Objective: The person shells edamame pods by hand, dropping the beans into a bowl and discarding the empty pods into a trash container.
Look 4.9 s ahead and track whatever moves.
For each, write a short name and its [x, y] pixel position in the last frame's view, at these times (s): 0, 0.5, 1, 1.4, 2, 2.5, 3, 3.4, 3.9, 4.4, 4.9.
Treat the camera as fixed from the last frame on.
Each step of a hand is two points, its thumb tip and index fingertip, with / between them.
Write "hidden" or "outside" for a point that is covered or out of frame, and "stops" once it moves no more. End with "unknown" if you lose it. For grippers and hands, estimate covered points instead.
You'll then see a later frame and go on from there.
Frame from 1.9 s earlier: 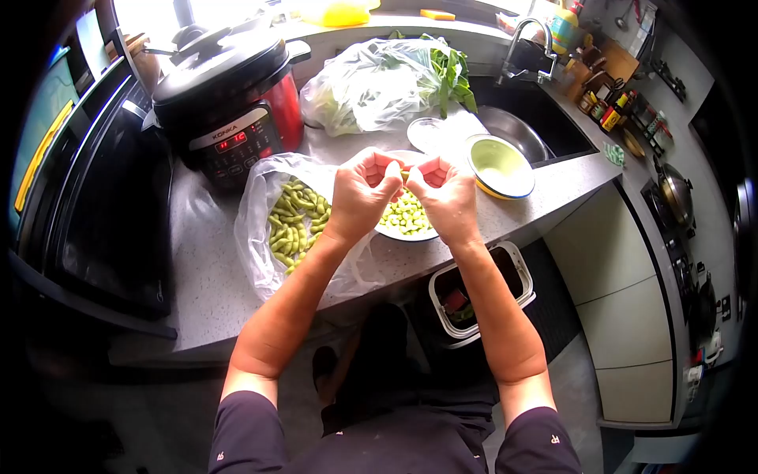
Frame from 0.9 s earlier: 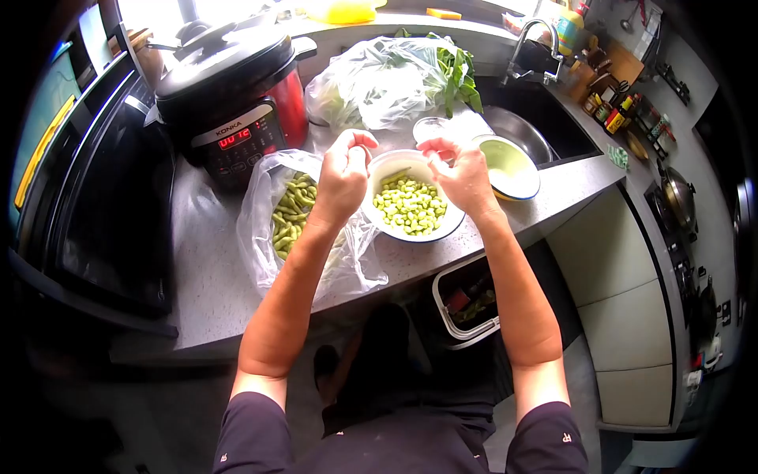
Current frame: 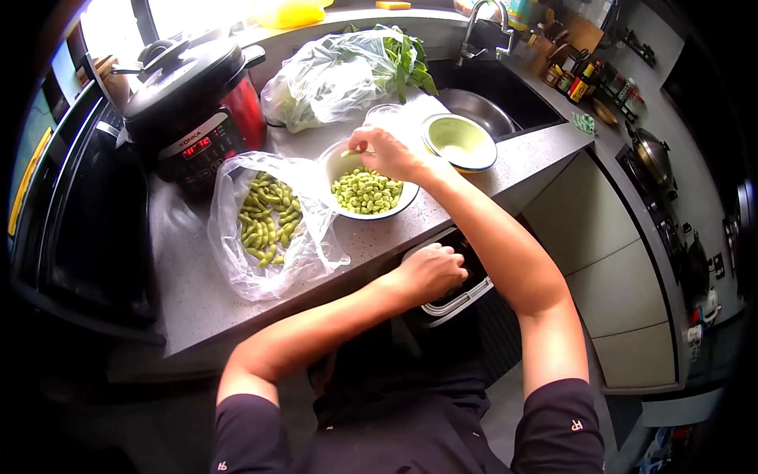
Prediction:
green edamame pod: [352, 153] [385, 152] [371, 158] [371, 158] [376, 154] [371, 146] [365, 149] [366, 147] [364, 150] stops
left hand: [454, 281]/[449, 279] [361, 173]/[361, 173] [363, 163]/[366, 162] [362, 158]/[366, 163] [367, 162]/[370, 159] [369, 162]/[375, 167] [369, 167]/[369, 168] [359, 159]/[367, 155] [353, 156]/[364, 153] stops
right hand: [362, 154]/[353, 149] [393, 160]/[392, 146] [375, 164]/[375, 157] [377, 166]/[377, 158] [377, 163]/[375, 152] [377, 151]/[377, 147] [371, 154]/[371, 149] [381, 148]/[377, 138] [384, 148]/[381, 139] [380, 149]/[376, 139] [372, 148]/[376, 137]

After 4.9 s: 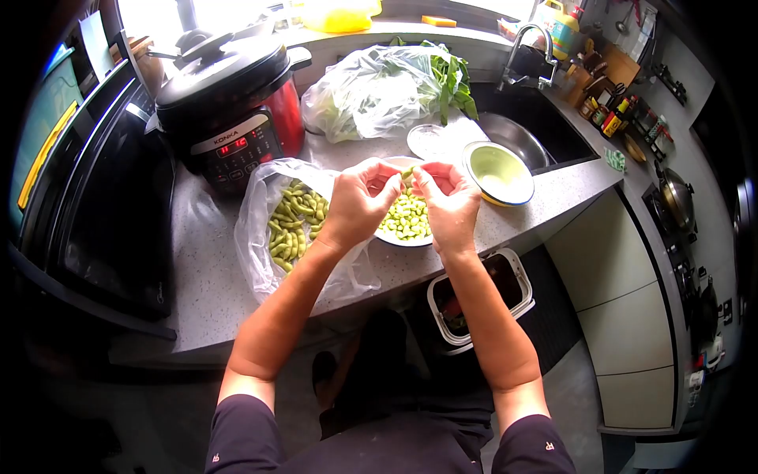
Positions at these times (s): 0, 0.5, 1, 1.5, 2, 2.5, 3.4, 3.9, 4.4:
right hand: [417, 173]/[422, 162] [403, 175]/[411, 165] [413, 179]/[409, 170] [432, 172]/[420, 167] [416, 179]/[410, 168] [410, 173]/[408, 163] [410, 190]/[413, 186] stops

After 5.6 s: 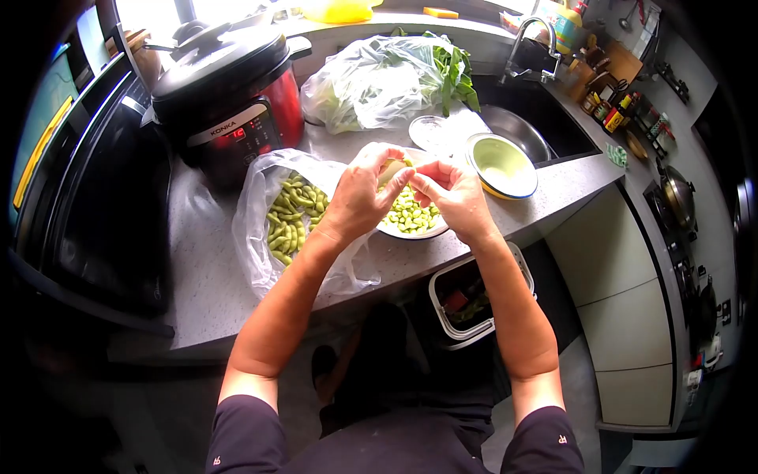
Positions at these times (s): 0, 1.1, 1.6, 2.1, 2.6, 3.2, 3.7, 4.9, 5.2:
left hand: [410, 169]/[395, 159] [405, 168]/[396, 171] [403, 163]/[411, 176] [408, 166]/[414, 177] [395, 177]/[395, 167] [395, 176]/[395, 166] [403, 173]/[401, 168] [488, 305]/[491, 297] [297, 189]/[302, 180]
right hand: [412, 177]/[413, 176] [414, 171]/[413, 168] [413, 177]/[419, 163] [416, 178]/[411, 172] [414, 166]/[406, 163] [412, 171]/[404, 166] [454, 170]/[448, 148] [562, 286]/[554, 281] [554, 287]/[545, 283]

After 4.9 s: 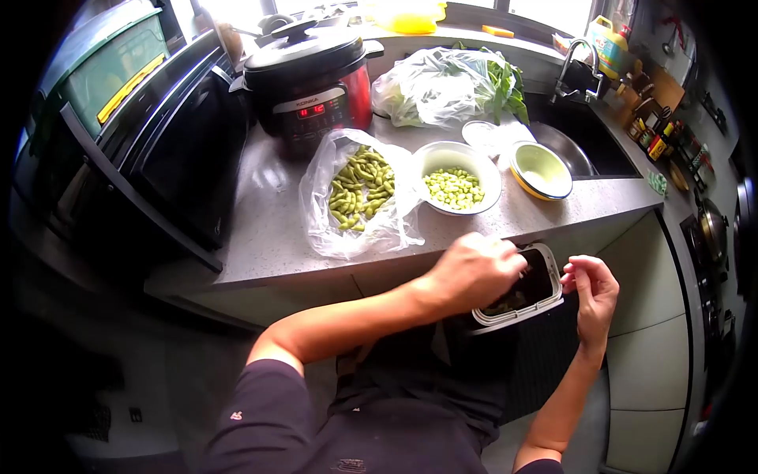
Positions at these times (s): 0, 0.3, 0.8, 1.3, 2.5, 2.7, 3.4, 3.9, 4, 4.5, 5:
green edamame pod: hidden hidden hidden [393, 154] [536, 190] [523, 184] [487, 172] [464, 151] [460, 151] [459, 155] [456, 148]
left hand: [510, 273]/[514, 266] [362, 158]/[367, 152] [367, 176]/[370, 169] [387, 151]/[392, 145] [418, 210]/[422, 205] [491, 284]/[495, 278] [476, 179]/[477, 171] [459, 144]/[459, 143] [456, 144]/[455, 145] [455, 146]/[453, 149] [457, 148]/[456, 152]
right hand: [578, 266]/[572, 261] [571, 265]/[563, 261] [548, 261]/[540, 260] [508, 222]/[502, 210] [552, 184]/[539, 180] [545, 183]/[536, 174] [500, 178]/[498, 169] [470, 153]/[465, 151] [467, 155]/[462, 155] [464, 159]/[460, 159] [458, 154]/[455, 153]

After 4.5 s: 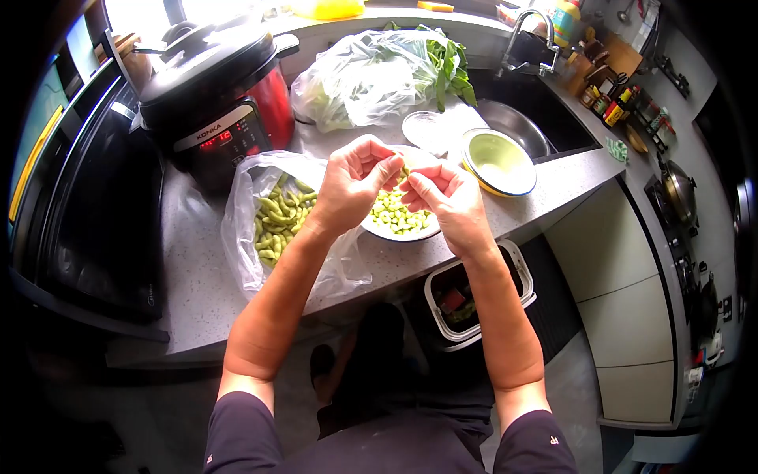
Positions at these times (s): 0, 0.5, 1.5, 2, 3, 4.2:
green edamame pod: [405, 171] [400, 163] [398, 161] [397, 157] [410, 155] [403, 163]
right hand: [412, 176]/[406, 174] [403, 172]/[400, 169] [403, 167]/[399, 162] [403, 161]/[403, 157] [425, 146]/[422, 140] [421, 156]/[411, 159]

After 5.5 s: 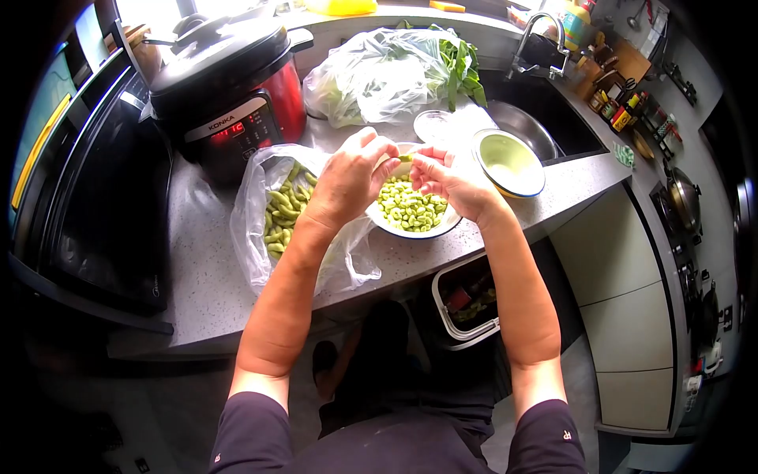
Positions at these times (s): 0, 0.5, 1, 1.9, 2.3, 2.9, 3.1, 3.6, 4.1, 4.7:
green edamame pod: [404, 158] [405, 139] [414, 141] [414, 156] [411, 161] [403, 160] [405, 155] [402, 164] stops
left hand: [394, 163]/[391, 156] [390, 151]/[386, 143] [404, 151]/[413, 155] [411, 157]/[410, 175] [406, 166]/[406, 173] [405, 162]/[407, 163] [401, 158]/[401, 156] [401, 176]/[395, 170] stops
right hand: [417, 159]/[410, 161] [419, 168]/[412, 164] [412, 156]/[406, 147] [409, 166]/[410, 164] [406, 173]/[404, 165] [404, 171]/[400, 159] [409, 162]/[406, 151] [409, 170]/[408, 165] stops

